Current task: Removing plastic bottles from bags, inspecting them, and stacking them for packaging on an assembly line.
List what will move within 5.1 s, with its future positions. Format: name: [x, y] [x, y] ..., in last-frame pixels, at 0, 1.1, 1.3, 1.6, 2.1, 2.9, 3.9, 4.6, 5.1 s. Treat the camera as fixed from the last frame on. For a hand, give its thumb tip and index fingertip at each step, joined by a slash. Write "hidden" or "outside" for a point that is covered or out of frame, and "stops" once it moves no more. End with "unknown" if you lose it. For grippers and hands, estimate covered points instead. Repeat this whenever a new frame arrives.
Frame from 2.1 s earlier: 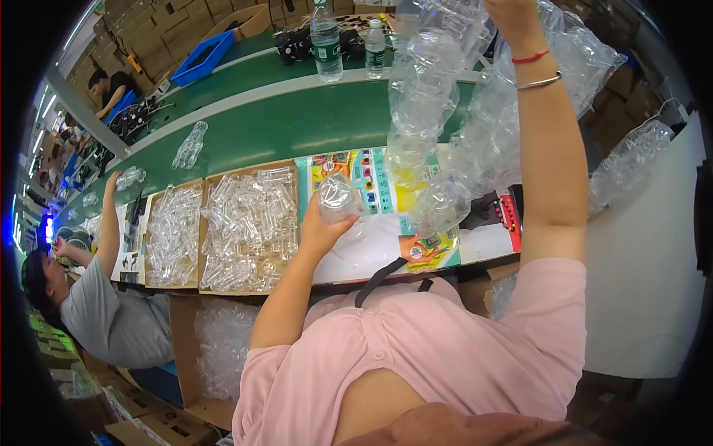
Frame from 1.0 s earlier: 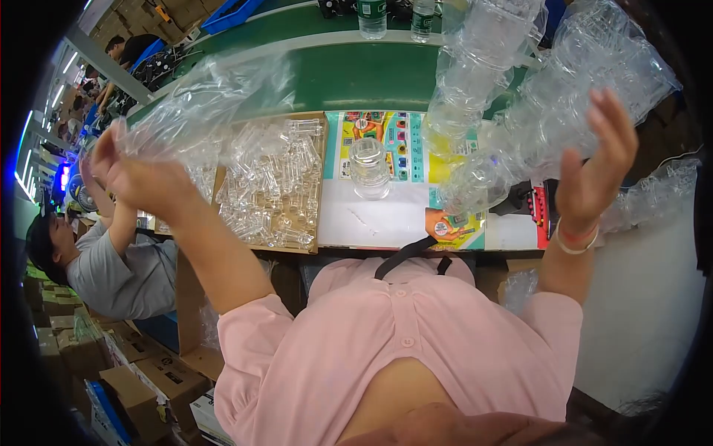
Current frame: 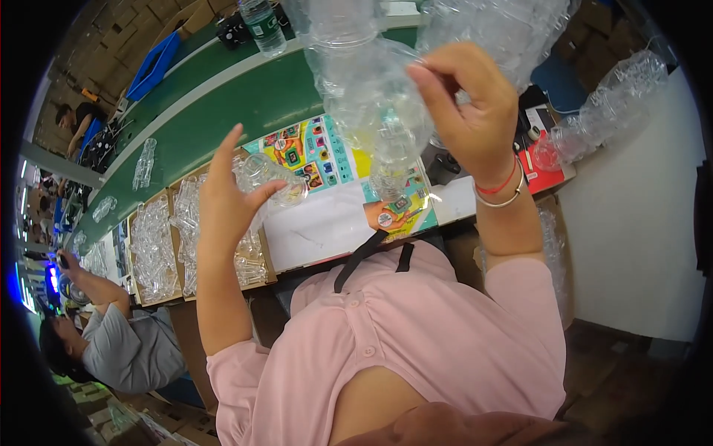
clear plastic bottle: [392, 156] [373, 178] [364, 174] [336, 160] [308, 172] [340, 153] [331, 157] [326, 149] [327, 205]
left hand: [279, 191]/[244, 132] [240, 351]/[227, 347] [246, 340]/[233, 335] [253, 330]/[242, 326] [259, 332]/[250, 325] [204, 313]/[189, 308] [244, 278]/[245, 270] [350, 155]/[301, 128] [344, 199]/[280, 169]
right hand: [415, 74]/[424, 74] [362, 193]/[375, 140] [342, 189]/[370, 142] [318, 184]/[349, 128] [290, 204]/[308, 138] [331, 174]/[362, 126] [368, 220]/[366, 200] [373, 217]/[370, 210] [374, 216]/[373, 212]

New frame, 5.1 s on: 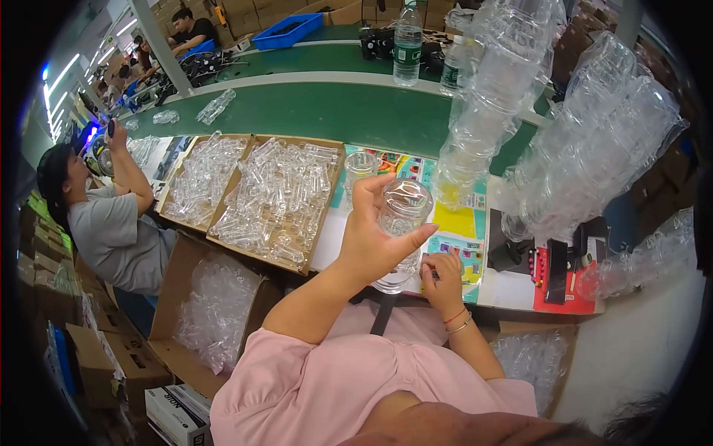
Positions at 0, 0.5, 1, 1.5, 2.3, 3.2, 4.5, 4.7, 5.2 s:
clear plastic bottle: [401, 232] [359, 232] [272, 194] [244, 176] [221, 189] [216, 201] [250, 183] stops
left hand: [431, 231]/[392, 175] [376, 225]/[339, 176] [234, 164]/[242, 151] [209, 149]/[232, 140] [174, 168]/[200, 142] [168, 194]/[194, 151] [212, 180]/[244, 149] [211, 177]/[244, 148] [204, 169]/[237, 142]

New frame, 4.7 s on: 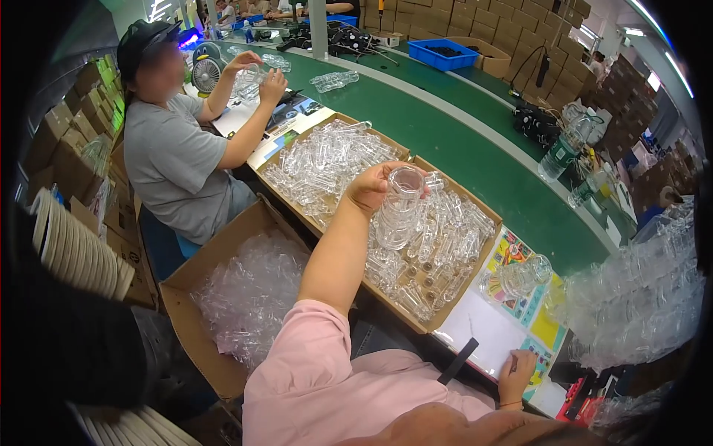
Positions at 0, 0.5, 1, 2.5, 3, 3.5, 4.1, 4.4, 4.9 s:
clear plastic bottle: [520, 278] [520, 278] [520, 278] [521, 276] [501, 198] [451, 161] [454, 161] [455, 158] [452, 155]
clear plastic bottle: [400, 207] [393, 200] [393, 199] [399, 199] [399, 215] [408, 212] [408, 213] [415, 210] [408, 209]
left hand: [384, 186]/[422, 172] [368, 166]/[412, 157] [366, 164]/[414, 158] [369, 164]/[411, 156] [387, 183]/[431, 162] [397, 190]/[439, 151] [398, 186]/[442, 152] stops
right hand: [512, 360]/[515, 354] [513, 359]/[515, 354] [513, 356]/[515, 352] [519, 284]/[559, 258] [497, 184]/[527, 159] [441, 154]/[457, 133] [442, 159]/[455, 139] [445, 153]/[458, 133] [446, 149]/[457, 132]

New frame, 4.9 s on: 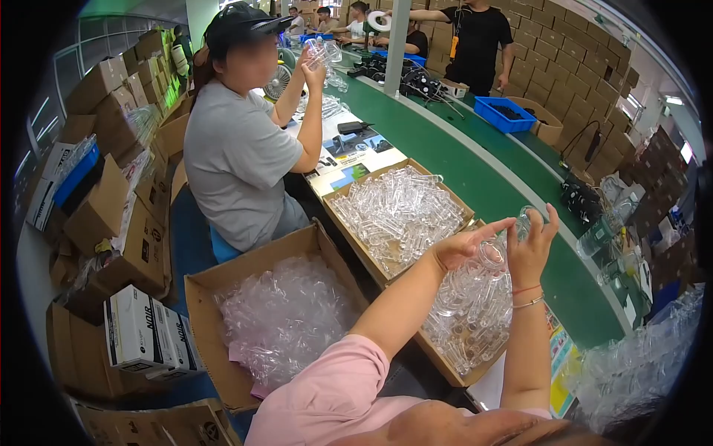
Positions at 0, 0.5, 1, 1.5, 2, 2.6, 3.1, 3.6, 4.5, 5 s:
clear plastic bottle: [524, 231] [528, 232] [527, 240] [533, 245] [522, 252] [523, 255] stops
clear plastic bottle: [477, 273] [475, 277] [474, 281] [476, 291] [469, 288] [470, 288] [474, 293] [471, 289] stops
left hand: [477, 249]/[510, 221] [471, 252]/[506, 239] [470, 257]/[499, 244] [470, 263]/[503, 248] [464, 260]/[500, 253] [470, 258]/[497, 259] [474, 264]/[499, 262] [472, 263]/[502, 260] [469, 262]/[507, 253] [468, 261]/[508, 253]
right hand: [517, 223]/[531, 210] [518, 223]/[536, 212] [521, 232]/[538, 221] [524, 235]/[541, 225] [515, 246]/[533, 235] [514, 251]/[541, 239] [520, 252]/[549, 238] [519, 249]/[549, 236] [515, 253]/[552, 243] [514, 256]/[553, 247]

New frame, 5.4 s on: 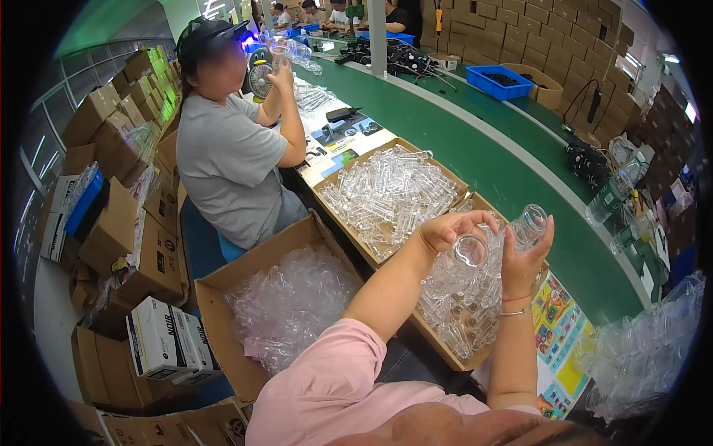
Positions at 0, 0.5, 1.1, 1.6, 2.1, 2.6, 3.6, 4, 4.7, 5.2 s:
clear plastic bottle: [524, 231] [526, 234] [599, 320] [567, 370] [590, 378] [583, 377] stops
clear plastic bottle: [456, 264] [457, 267] [443, 246] [565, 297] [564, 325] [547, 330] stops
clear plastic bottle: hidden hidden hidden hidden hidden hidden hidden hidden [548, 295] [501, 248]
clear plastic bag: hidden hidden hidden hidden hidden hidden hidden hidden [567, 298] [640, 296]
left hand: [453, 238]/[497, 228] [451, 239]/[495, 229] [428, 215]/[460, 191] [575, 294]/[585, 210] [568, 327]/[588, 297] [555, 344]/[584, 312] [546, 391]/[575, 371] [576, 402]/[601, 330] [496, 289]/[527, 286] [478, 252]/[510, 261]
right hand: [510, 231]/[553, 217] [512, 232]/[556, 219] [573, 316]/[631, 315] [553, 367]/[593, 362] [579, 371]/[614, 368] unknown

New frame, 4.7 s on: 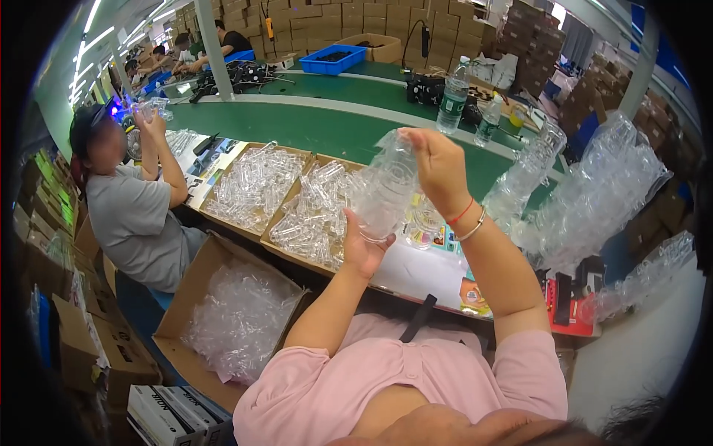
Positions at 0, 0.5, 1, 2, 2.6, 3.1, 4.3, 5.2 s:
clear plastic bottle: [423, 221] [423, 221] [423, 221] [423, 221] [423, 221] [423, 221] [392, 185] [371, 180]
clear plastic bottle: [387, 190] [348, 181] [345, 192] [352, 195] [351, 193] [310, 211] [339, 317] [314, 322]
clear plastic bag: [385, 178] [449, 140] [395, 236] [388, 229] [388, 231] [444, 241] hidden hidden
left hand: [343, 206]/[375, 195] [326, 192]/[356, 186] [333, 196]/[356, 190] [342, 197]/[366, 199] [340, 196]/[366, 196] [303, 218]/[324, 204] [341, 300]/[371, 313] [338, 301]/[366, 323]
right hand: [414, 133]/[407, 129] [440, 70]/[435, 62] [340, 183]/[327, 150] [337, 173]/[326, 150] [338, 176]/[329, 153] [433, 171]/[442, 143] [382, 162]/[393, 139] [364, 148]/[379, 135]

